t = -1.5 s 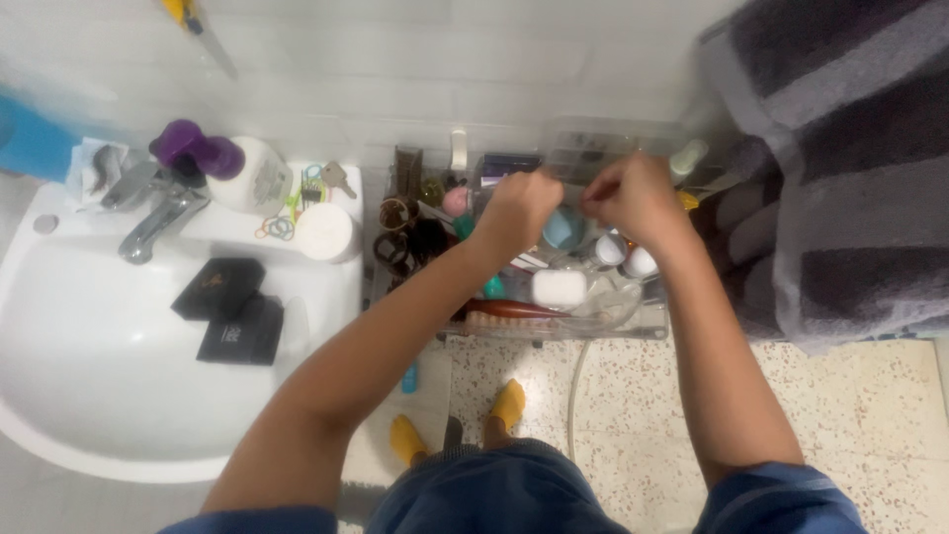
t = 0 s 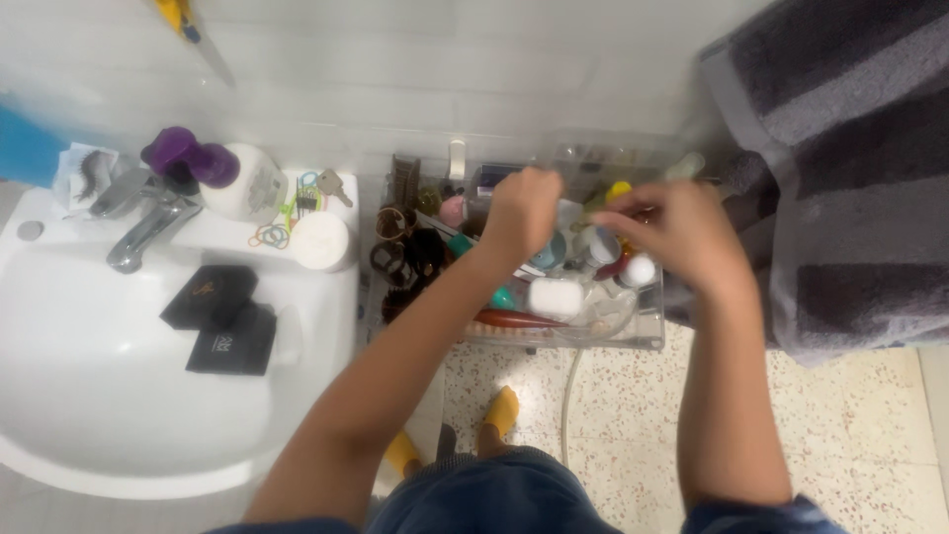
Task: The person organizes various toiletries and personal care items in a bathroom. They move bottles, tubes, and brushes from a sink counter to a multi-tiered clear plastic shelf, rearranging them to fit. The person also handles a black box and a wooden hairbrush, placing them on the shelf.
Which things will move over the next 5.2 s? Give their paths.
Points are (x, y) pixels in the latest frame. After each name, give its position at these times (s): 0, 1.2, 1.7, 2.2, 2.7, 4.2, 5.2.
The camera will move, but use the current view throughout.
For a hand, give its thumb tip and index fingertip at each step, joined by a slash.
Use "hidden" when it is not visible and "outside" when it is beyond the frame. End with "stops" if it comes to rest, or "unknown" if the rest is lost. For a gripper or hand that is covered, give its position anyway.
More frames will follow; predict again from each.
white rectangular plastic container: (555, 298) (560, 294) (573, 294) (574, 292) (538, 284) hidden hidden
teal tube: (500, 295) (500, 295) (500, 295) (524, 292) (489, 211) (561, 249) (538, 265)
left hand: (542, 200)/(547, 197) (560, 212)/(561, 210) (540, 233)/(541, 236) (509, 270)/(516, 270) (495, 227)/(490, 207) (563, 271)/(570, 243) (509, 253)/(530, 240)
right hand: (605, 223)/(612, 214) (562, 315)/(573, 272) (580, 317)/(578, 275) (580, 316)/(577, 271) (549, 308)/(546, 266) (598, 308)/(606, 293) (543, 286)/(554, 263)

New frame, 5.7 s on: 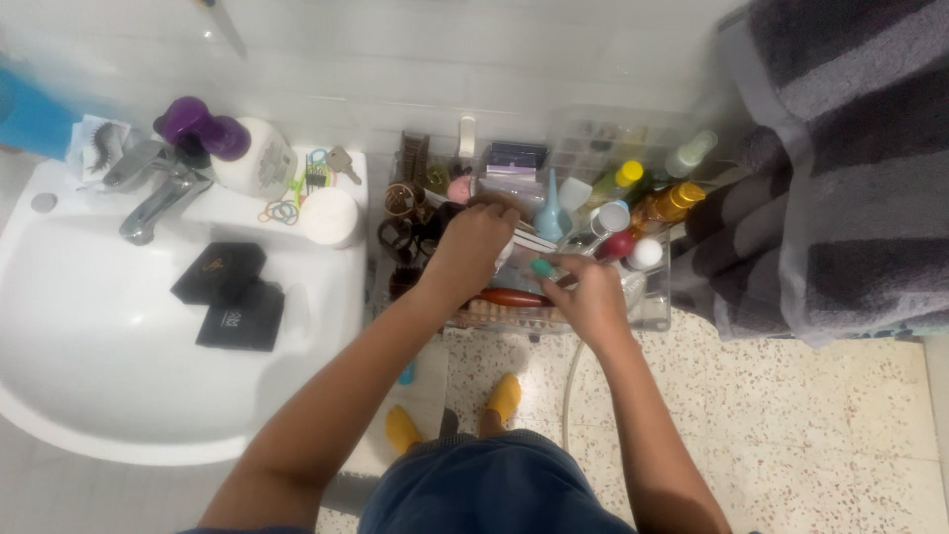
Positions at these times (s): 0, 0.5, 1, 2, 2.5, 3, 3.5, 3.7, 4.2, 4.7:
teal tube: (543, 268) (497, 272) (510, 273) (486, 268) (469, 263) stops
black jewelry box with gold logo: (218, 271) (218, 271) (218, 271) (218, 271) (218, 271) (170, 267) (104, 324) (42, 377) (29, 401) (180, 351)
left hand: (486, 248)/(506, 226) (462, 203)/(463, 187) (449, 212)/(438, 203) (457, 238)/(452, 221) (401, 265)/(399, 245) (197, 288)/(109, 273) (107, 371)/(51, 323) (44, 432)/outside outside/(66, 356) (51, 397)/(172, 312)
right hand: (546, 281)/(543, 257) (536, 280)/(510, 258) (554, 277)/(534, 270) (496, 258)/(498, 249) (478, 241)/(493, 226) (330, 371)/(345, 349) (163, 324)/(152, 248) (113, 392)/(67, 315) (38, 466)/(19, 376) (197, 286)/(253, 253)

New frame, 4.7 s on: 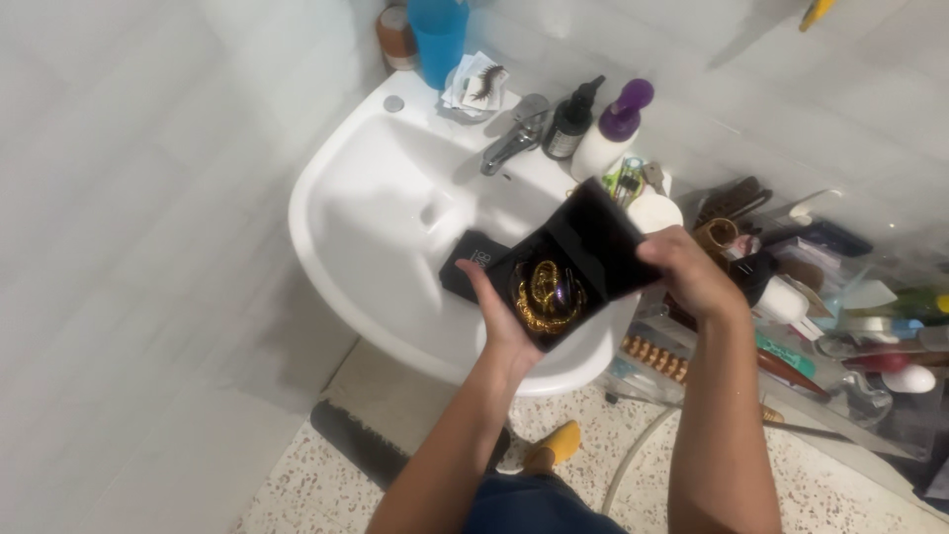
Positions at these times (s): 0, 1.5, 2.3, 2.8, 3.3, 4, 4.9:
black jewelry box with gold logo: (552, 288) (453, 288) (491, 271) (493, 281) (508, 273) (525, 270) (388, 307)
left hand: (456, 266)/(545, 253) (360, 278)/(432, 241) (388, 258)/(465, 234) (397, 265)/(470, 241) (412, 257)/(482, 242) (441, 251)/(511, 233) (371, 328)/(389, 280)
right hand: (634, 253)/(631, 246) outside outside outside outside (529, 263)/(526, 259) (426, 340)/(412, 330)

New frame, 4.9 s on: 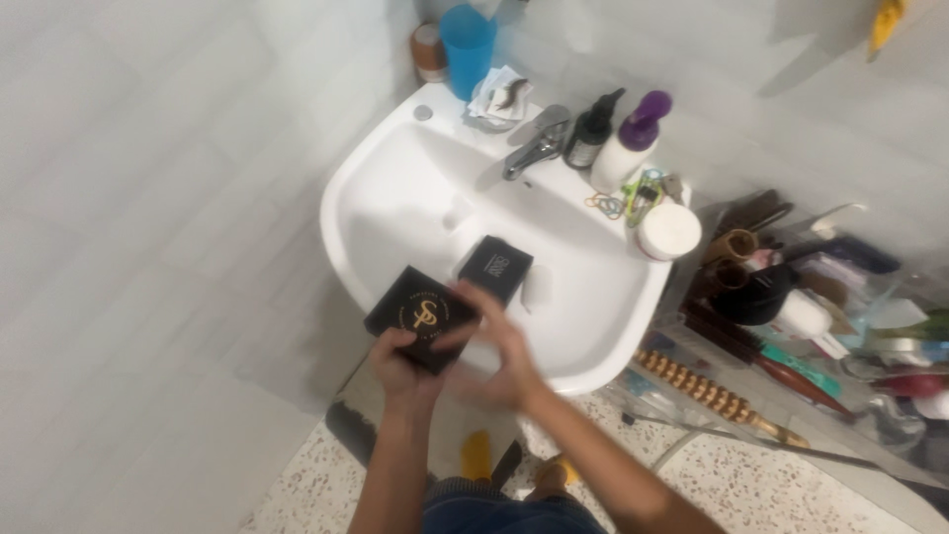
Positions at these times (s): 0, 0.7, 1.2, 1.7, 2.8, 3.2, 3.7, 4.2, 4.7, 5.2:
black jewelry box with gold logo: (423, 317) (449, 321) (510, 323) (526, 329) (559, 360) (589, 444) outside outside (690, 479) (717, 442)
black box with silver lettering: (495, 268) (519, 242) (564, 316) (669, 349) (700, 407) (772, 502) outside outside (777, 506) hidden
left hand: (407, 336)/(424, 292) (432, 306)/(445, 290) (496, 340)/(549, 287) (586, 388)/(593, 270) (604, 465)/(633, 340) (614, 529)/(657, 445) outside outside/(734, 524) (698, 474)/(683, 405) (731, 419)/(722, 436)
right hand: (458, 351)/(445, 340) (534, 295)/(541, 190) (565, 403)/(525, 237) (606, 397)/(632, 236) (627, 455)/(651, 309) outside/(702, 433) outside outside (721, 507)/(729, 469) (762, 466)/(765, 456)

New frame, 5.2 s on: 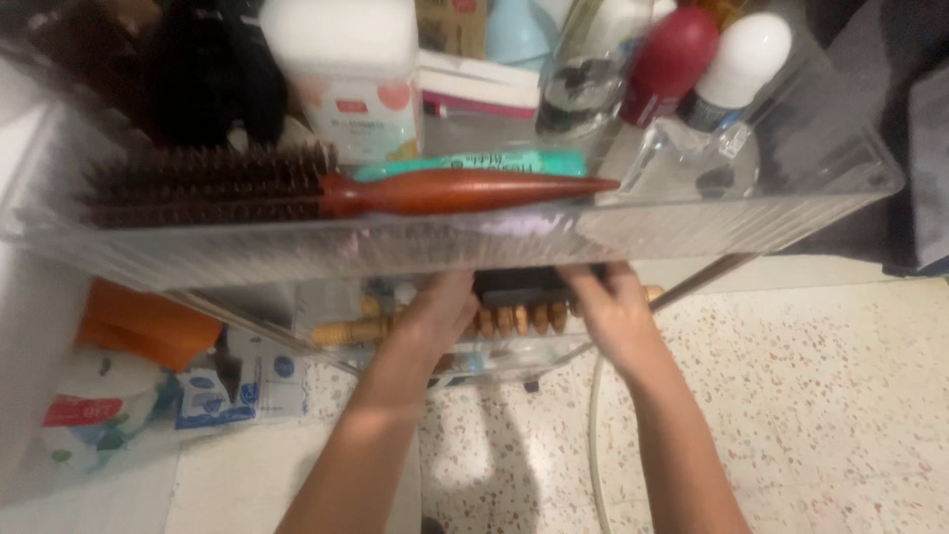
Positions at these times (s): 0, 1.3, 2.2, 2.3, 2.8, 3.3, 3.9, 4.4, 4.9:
black jewelry box with gold logo: (520, 285) (580, 261) (587, 263) (584, 261) (587, 256) (552, 255) (551, 257) (551, 257) hidden
left hand: (490, 233)/(512, 271) (592, 272)/(578, 236) (565, 232)/(562, 225) (569, 233)/(569, 217) (575, 256)/(570, 240) (481, 217)/(485, 190) (446, 206)/(450, 199) (418, 217)/(418, 208) (363, 350)/(352, 330)
right hand: (574, 259)/(584, 244) (607, 215)/(613, 212) (574, 169)/(584, 153) (574, 169)/(584, 150) (581, 241)/(595, 202) (545, 191)/(549, 143) (541, 179)/(541, 150) (509, 196)/(508, 180) (420, 381)/(421, 345)

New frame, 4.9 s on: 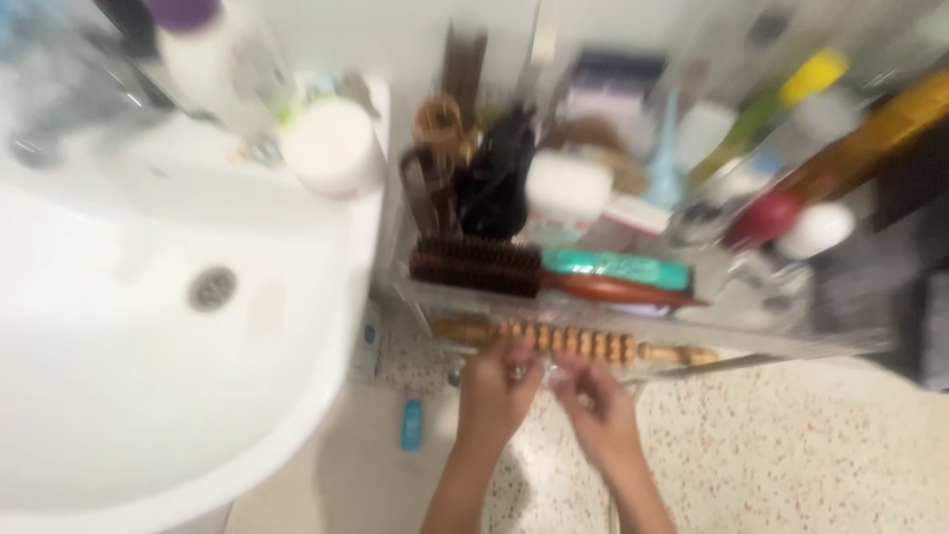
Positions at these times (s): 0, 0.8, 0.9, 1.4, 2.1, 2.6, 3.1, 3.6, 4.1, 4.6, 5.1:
white rectangular plastic container: (565, 193) (554, 190) (556, 195) (552, 173) (594, 220) stops
round white jar: (331, 145) (331, 145) (331, 145) (331, 145) (350, 123) (428, 421) outside (894, 307) (865, 278) (843, 278) (843, 278)
clear plastic hair clip: (767, 285) (767, 285) (767, 285) (767, 285) (767, 285) (767, 285) (767, 285) (705, 277) (687, 278) (686, 297) (693, 289)
left hand: (539, 360)/(529, 345) (498, 276)/(508, 261) (501, 278)/(503, 263) (469, 219)/(463, 195) (393, 153)/(316, 115) (509, 472)/(408, 350) outside/(911, 504) (748, 270)/(742, 237) (685, 284)/(699, 280) (678, 279)/(684, 282) (727, 292)/(724, 272)
right hand: (559, 383)/(559, 360) (558, 233)/(573, 171) (562, 235)/(575, 172) (556, 205)/(564, 137) (623, 264)/(628, 213) outside/(707, 485) outside (825, 343)/(913, 273) (820, 332)/(894, 252) (898, 323)/(923, 279) (802, 193)/(857, 125)

